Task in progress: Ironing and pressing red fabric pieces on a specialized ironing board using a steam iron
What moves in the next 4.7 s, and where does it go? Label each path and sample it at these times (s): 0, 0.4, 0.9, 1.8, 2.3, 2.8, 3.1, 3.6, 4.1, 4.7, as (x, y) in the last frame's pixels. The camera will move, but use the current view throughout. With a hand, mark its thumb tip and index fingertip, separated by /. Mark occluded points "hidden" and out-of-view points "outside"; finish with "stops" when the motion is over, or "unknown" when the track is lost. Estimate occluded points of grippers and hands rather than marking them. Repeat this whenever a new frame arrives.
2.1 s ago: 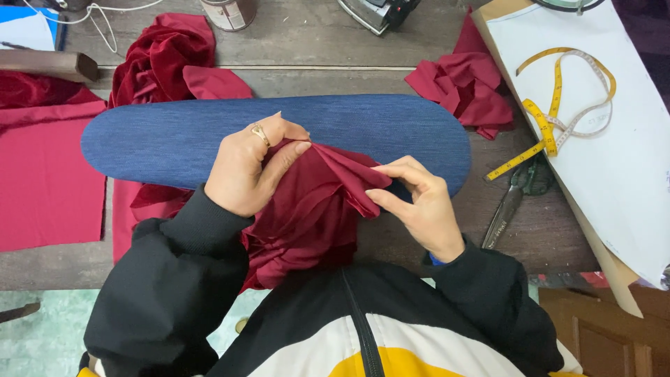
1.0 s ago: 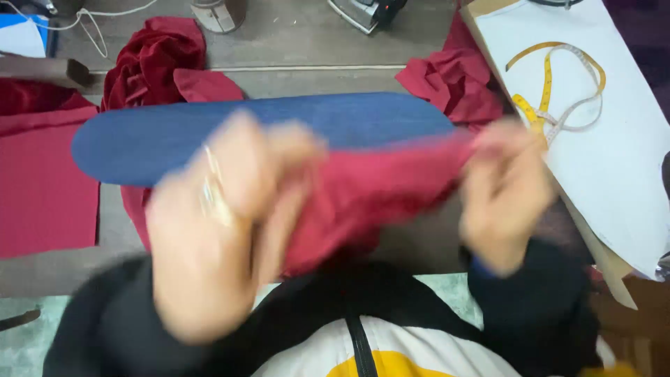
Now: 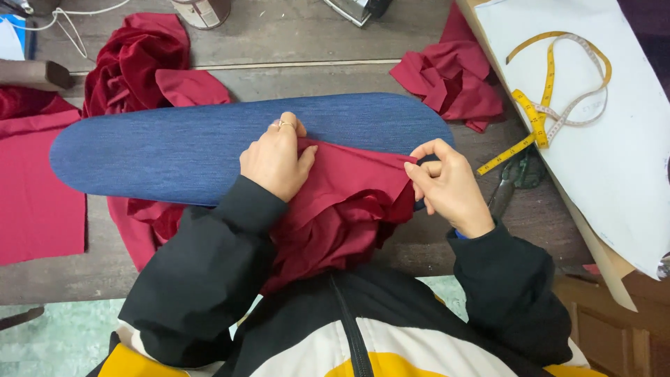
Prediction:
large red fabric garment: (335, 209) (337, 208) (335, 200) (338, 185) (326, 166) (332, 185) (330, 202) (325, 210) (309, 214) (304, 216)
steam iron: (358, 9) (358, 9) (358, 9) (358, 9) outside (442, 13) (491, 141) (454, 180) (410, 163) (385, 153)
left hand: (312, 152)/(299, 139) (320, 143)/(321, 153) (332, 200)/(338, 157) (317, 177)/(318, 146) (317, 173)/(318, 150) (310, 171)/(313, 145) (309, 171)/(313, 152) (307, 174)/(314, 154) (293, 170)/(295, 157) (280, 161)/(268, 174)
right hand: (407, 165)/(413, 162) (407, 159)/(393, 150) (356, 205)/(354, 168) (423, 27)/(415, 3) outside outside (519, 116)/(542, 136) (466, 194)/(487, 173) (409, 172)/(456, 138) (373, 152)/(406, 103)

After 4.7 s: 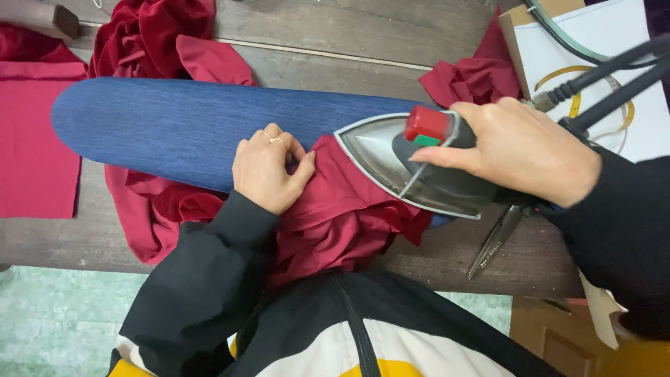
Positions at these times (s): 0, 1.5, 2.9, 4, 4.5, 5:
large red fabric garment: (330, 215) (326, 211) (331, 207) (331, 163) (330, 182) (337, 204)
steam iron: (419, 162) (447, 181) (463, 183) outside outside outside
left hand: (314, 154)/(299, 166) (311, 150)/(297, 162) (312, 151)/(295, 163) (413, 165)/(429, 142) (423, 220)/(422, 170) (324, 200)/(330, 200)
right hand: (420, 163)/(457, 117) (461, 188)/(493, 144) (475, 190)/(504, 165) outside outside (485, 131)/(474, 125)

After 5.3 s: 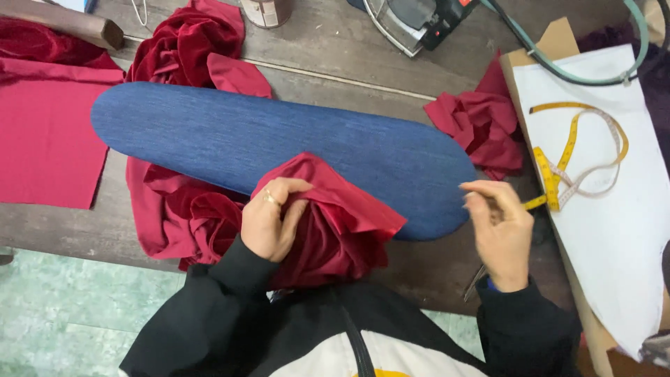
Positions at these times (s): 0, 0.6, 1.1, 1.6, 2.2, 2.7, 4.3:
large red fabric garment: (325, 225) (306, 238) (273, 243) (252, 249) (255, 265) (242, 237) (302, 247)
blue sleeve ironing board: (285, 152) (285, 152) (285, 152) (285, 152) (285, 152) (285, 152) (352, 166)
left hand: (303, 200)/(309, 189) (299, 203)/(303, 199) (265, 187)/(273, 186) (133, 298)/(156, 322) (266, 228)/(281, 229) (219, 166)/(257, 153) (297, 163)/(303, 186)
right hand: (468, 193)/(463, 187) (384, 233)/(376, 236) (332, 282)/(348, 228) (337, 166)/(324, 166) (336, 177)/(327, 191) (309, 293)/(295, 247) (342, 228)/(332, 234)

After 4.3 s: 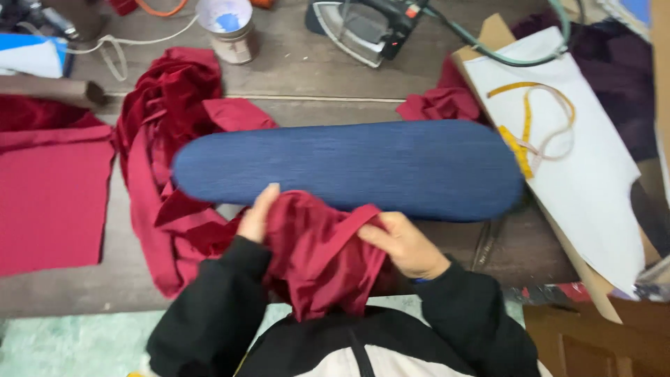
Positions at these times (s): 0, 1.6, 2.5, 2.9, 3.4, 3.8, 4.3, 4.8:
large red fabric garment: (319, 251) (276, 154) (231, 163) (237, 161) (232, 159) (225, 158) (229, 162) (236, 161)
blue sleeve ironing board: (349, 170) (321, 143) stops
left hand: (299, 177)/(306, 199) (274, 57)/(251, 14) (220, 186)/(204, 179) (146, 144)/(134, 132) (172, 126)/(160, 105) (235, 195)/(206, 169) (219, 219)/(205, 192) (224, 157)/(215, 154)
right hand: (354, 223)/(346, 231) (325, 192)/(316, 185) (320, 128)/(315, 119) (322, 105)/(321, 97) (332, 104)/(324, 106) (322, 112)/(313, 106) (325, 111)/(317, 104) (321, 119)/(312, 112)

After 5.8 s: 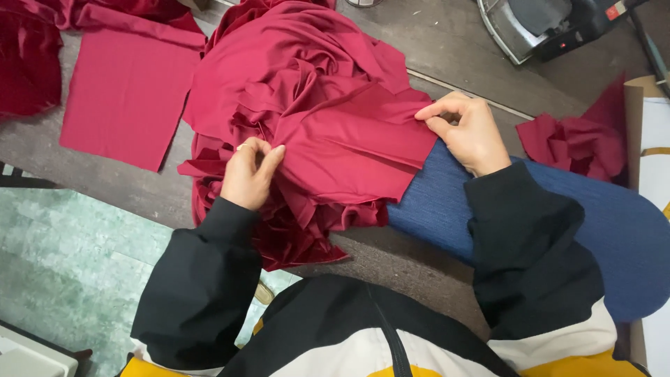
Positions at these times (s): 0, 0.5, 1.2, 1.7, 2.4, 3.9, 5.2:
large red fabric garment: (309, 131) (310, 131) (309, 131) (305, 127) (293, 129) (286, 119) (291, 118)
left hand: (282, 150)/(271, 156) (299, 122)/(285, 124) (277, 121)/(277, 133) (263, 115)/(256, 127) (361, 220)/(360, 200) (332, 155)/(332, 131) (331, 168)/(315, 117)
right hand: (429, 121)/(419, 112) (429, 121)/(418, 113) (427, 118)/(416, 110) (423, 110)/(412, 101) (411, 122)/(401, 113) (376, 127)/(357, 101) (379, 184)/(365, 152)

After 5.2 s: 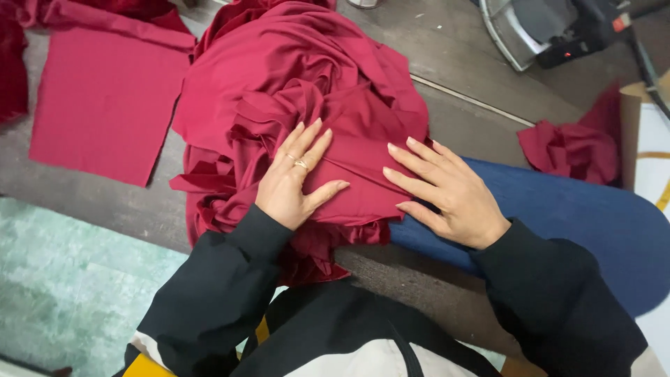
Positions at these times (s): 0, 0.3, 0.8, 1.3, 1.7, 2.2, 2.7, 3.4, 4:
large red fabric garment: (304, 136) (300, 144) (315, 116) (309, 121) (292, 140) (288, 150) (288, 154) (274, 157) (263, 160)
steam iron: (544, 29) (544, 29) (544, 29) (540, 5) (596, 25) (529, 187) (493, 208) (426, 178) (344, 153)
left hand: (344, 186)/(328, 133) (344, 188)/(328, 134) (339, 192)/(328, 132) (346, 186)/(329, 128) (380, 189)/(371, 160) (348, 184)/(339, 155) (336, 194)/(321, 148) (320, 193)/(304, 145) (298, 199)/(286, 170)
right hand: (399, 205)/(385, 172) (418, 216)/(409, 197) outside outside outside (560, 168)/(601, 202) (492, 205)/(504, 210) (405, 180)/(423, 162) (289, 151)/(339, 123)

